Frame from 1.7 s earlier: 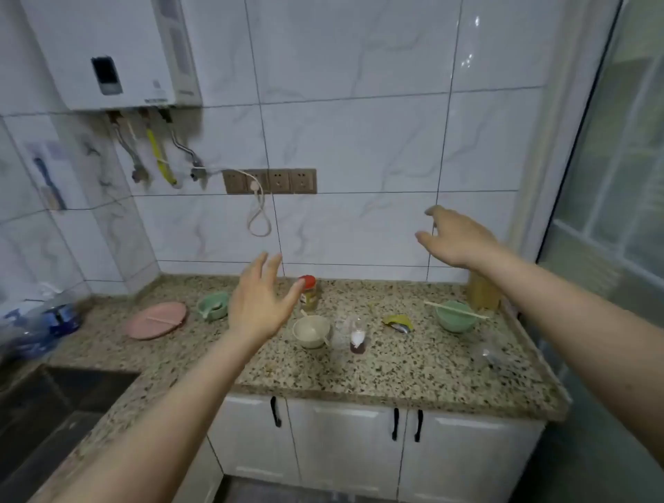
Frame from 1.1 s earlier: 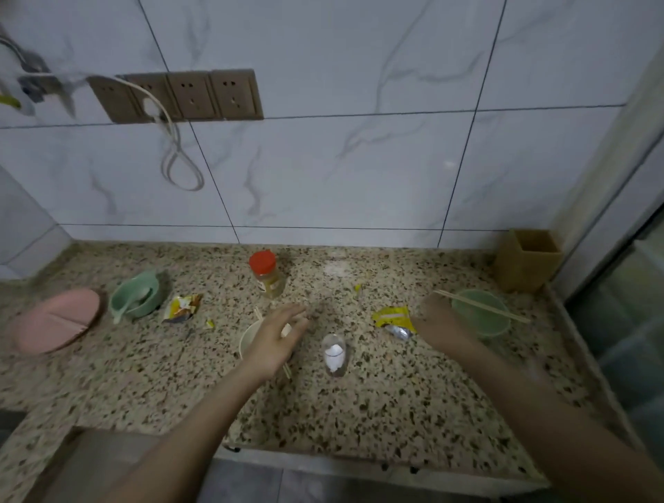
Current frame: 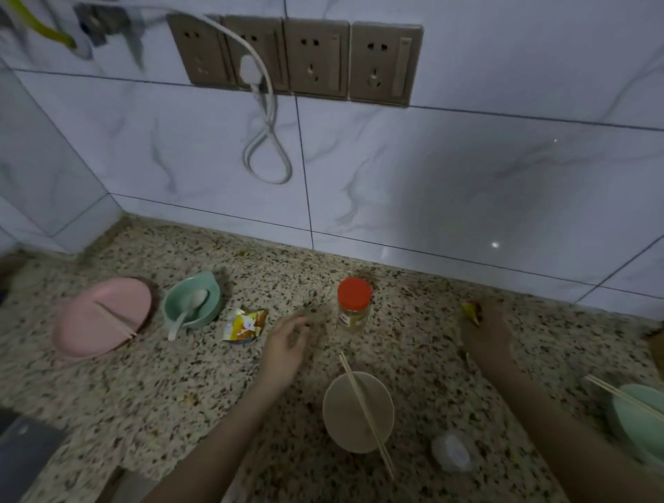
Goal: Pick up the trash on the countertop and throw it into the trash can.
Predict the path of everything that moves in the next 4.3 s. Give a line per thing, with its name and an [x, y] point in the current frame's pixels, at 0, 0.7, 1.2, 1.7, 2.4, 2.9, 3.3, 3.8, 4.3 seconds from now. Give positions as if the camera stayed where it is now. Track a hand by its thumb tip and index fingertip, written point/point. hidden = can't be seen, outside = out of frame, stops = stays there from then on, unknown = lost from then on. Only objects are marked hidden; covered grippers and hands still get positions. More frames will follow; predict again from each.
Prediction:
yellow snack wrapper with silver lining: [472, 312] [406, 301] [351, 314] [207, 443] hidden hidden hidden hidden hidden
yellow and orange snack wrapper: [245, 325] [253, 320] [193, 325] outside hidden hidden hidden hidden hidden
left hand: [307, 329]/[312, 321] [261, 321]/[242, 317] [208, 318]/[214, 323] outside unknown
right hand: [463, 314]/[463, 309] [394, 304]/[390, 304] [346, 306]/[343, 305] [177, 455]/[184, 439] unknown

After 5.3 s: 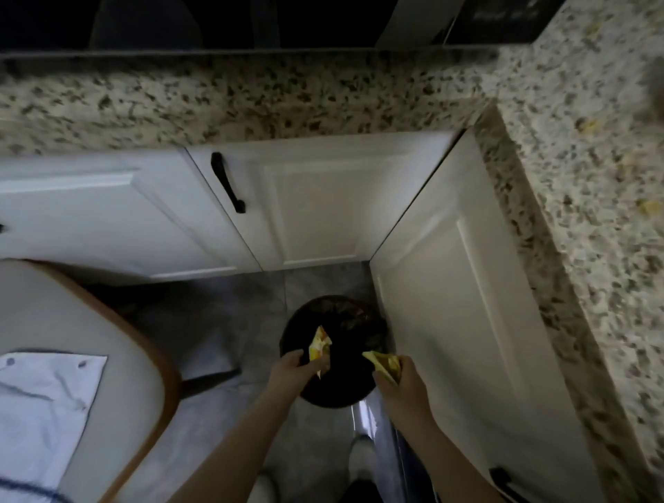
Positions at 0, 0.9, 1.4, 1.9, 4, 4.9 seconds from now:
crumpled yellow wrapper: outside outside outside outside [461, 103] [277, 394]
yellow, orange and silver wrapper: outside outside outside outside outside [372, 374]
left hand: [326, 357]/[313, 355] [294, 353]/[288, 348] [461, 301]/[454, 305] unknown
right hand: [373, 373]/[384, 366] [361, 378]/[376, 370] [570, 500]/outside unknown

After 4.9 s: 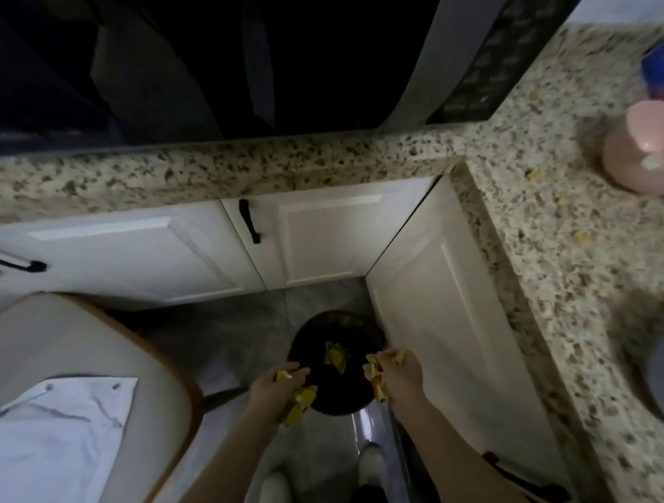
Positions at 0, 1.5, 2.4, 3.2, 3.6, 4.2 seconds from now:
left hand: [306, 381]/[301, 375] [309, 286]/[325, 293] unknown
right hand: [375, 357]/[376, 360] [377, 293]/[369, 295] unknown

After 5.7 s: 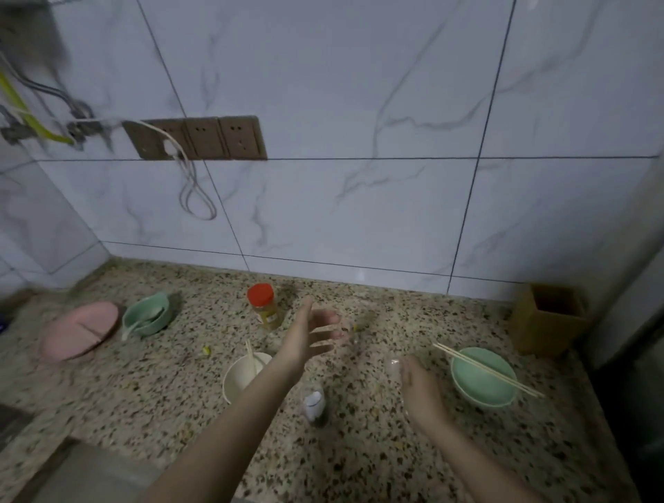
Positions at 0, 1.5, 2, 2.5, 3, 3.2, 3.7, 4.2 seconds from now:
clear plastic wrapper: [396, 368] [330, 301] [258, 280] [218, 290] [139, 359] [45, 433] hidden hidden
small yellow and silver wrapper scrap: [205, 351] [207, 354] [188, 343] [168, 333] [18, 448] outside hidden hidden
small yellow wrapper strip: [355, 328] hidden hidden [222, 320] [152, 374] [69, 441] outside hidden
left hand: [310, 297]/[337, 316] [194, 341]/[190, 337] [193, 351]/[198, 335] [148, 333]/[154, 332] [1, 453]/[5, 454] outside unknown
right hand: [404, 368]/[400, 381] [328, 306]/[331, 323] [259, 273]/[252, 287] [222, 290]/[218, 299] [143, 351]/[143, 357] [53, 417]/[57, 423] unknown

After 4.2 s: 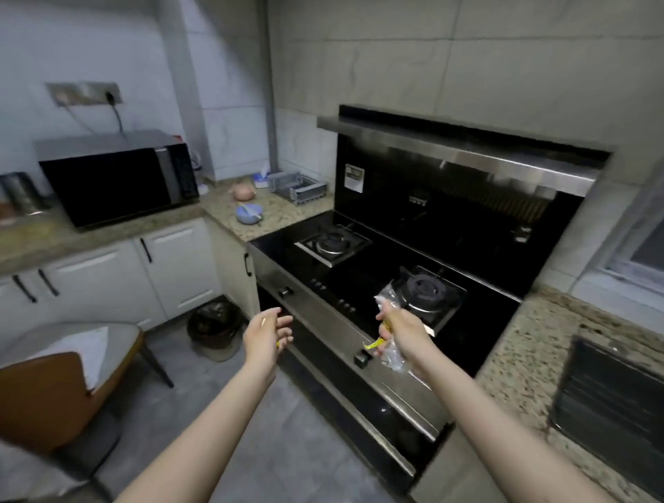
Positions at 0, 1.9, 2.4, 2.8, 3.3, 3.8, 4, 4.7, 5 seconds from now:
clear plastic wrapper: [390, 330] [211, 278] [216, 296] [220, 310] [224, 325] [214, 327] [214, 327] [214, 327] hidden
small yellow and silver wrapper scrap: hidden [173, 269] [193, 290] hidden hidden hidden hidden hidden hidden
small yellow wrapper strip: [377, 342] [204, 259] hidden hidden hidden hidden hidden hidden hidden
left hand: [275, 313]/[282, 310] [175, 270]/[175, 269] [193, 288]/[193, 291] [197, 298]/[193, 301] [198, 299]/[198, 299] [192, 297]/[192, 297] [188, 287]/[188, 286] [169, 187]/[176, 191] [193, 160]/[205, 164]
right hand: [383, 301]/[378, 321] [208, 254]/[201, 259] unknown

